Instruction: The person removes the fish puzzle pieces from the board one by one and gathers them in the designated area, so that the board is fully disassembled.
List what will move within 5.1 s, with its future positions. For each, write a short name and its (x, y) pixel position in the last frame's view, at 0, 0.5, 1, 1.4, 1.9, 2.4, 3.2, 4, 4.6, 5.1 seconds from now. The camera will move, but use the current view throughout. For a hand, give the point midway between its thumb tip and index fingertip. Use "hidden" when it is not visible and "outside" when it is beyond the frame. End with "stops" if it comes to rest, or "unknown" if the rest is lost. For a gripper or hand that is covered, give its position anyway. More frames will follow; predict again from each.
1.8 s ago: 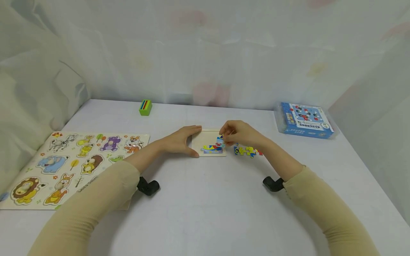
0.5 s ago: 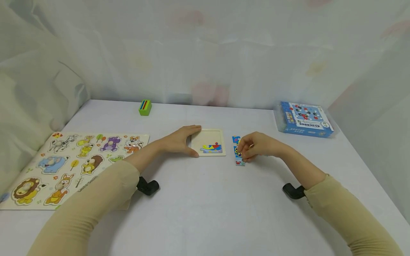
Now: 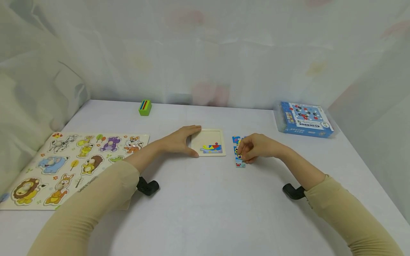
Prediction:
right hand: (237, 158) (237, 158) (235, 155) (227, 150) (214, 146) (206, 145) (204, 150) stops

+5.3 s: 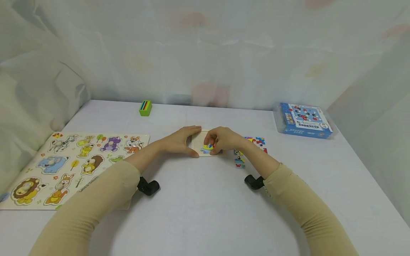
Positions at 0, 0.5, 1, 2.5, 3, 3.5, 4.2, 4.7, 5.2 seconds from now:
yellow and blue puzzle piece: (208, 149) (207, 149) (207, 149) (234, 147) (245, 153) (252, 161) stops
right hand: (204, 150) (203, 148) (203, 146) (230, 143) (241, 151) (248, 158) (250, 161) (249, 160) (241, 154)

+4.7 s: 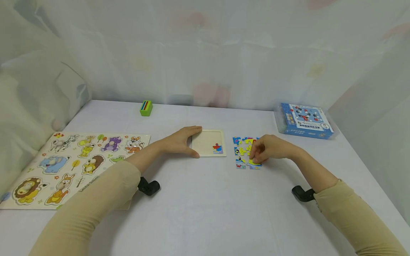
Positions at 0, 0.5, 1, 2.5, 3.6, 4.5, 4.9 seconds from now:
right hand: (249, 160) (241, 154) (228, 148) (212, 149) (212, 151) (213, 148) (213, 147)

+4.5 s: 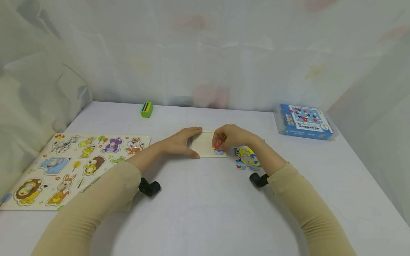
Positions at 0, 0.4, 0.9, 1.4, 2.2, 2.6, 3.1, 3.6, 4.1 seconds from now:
red and blue puzzle piece: (218, 149) (218, 149) (220, 147) (230, 148) (251, 148) (258, 152) (264, 158) (268, 164) hidden
right hand: (213, 149) (214, 147) (216, 145) (226, 145) (245, 147) (253, 150) (261, 156) (265, 161) unknown

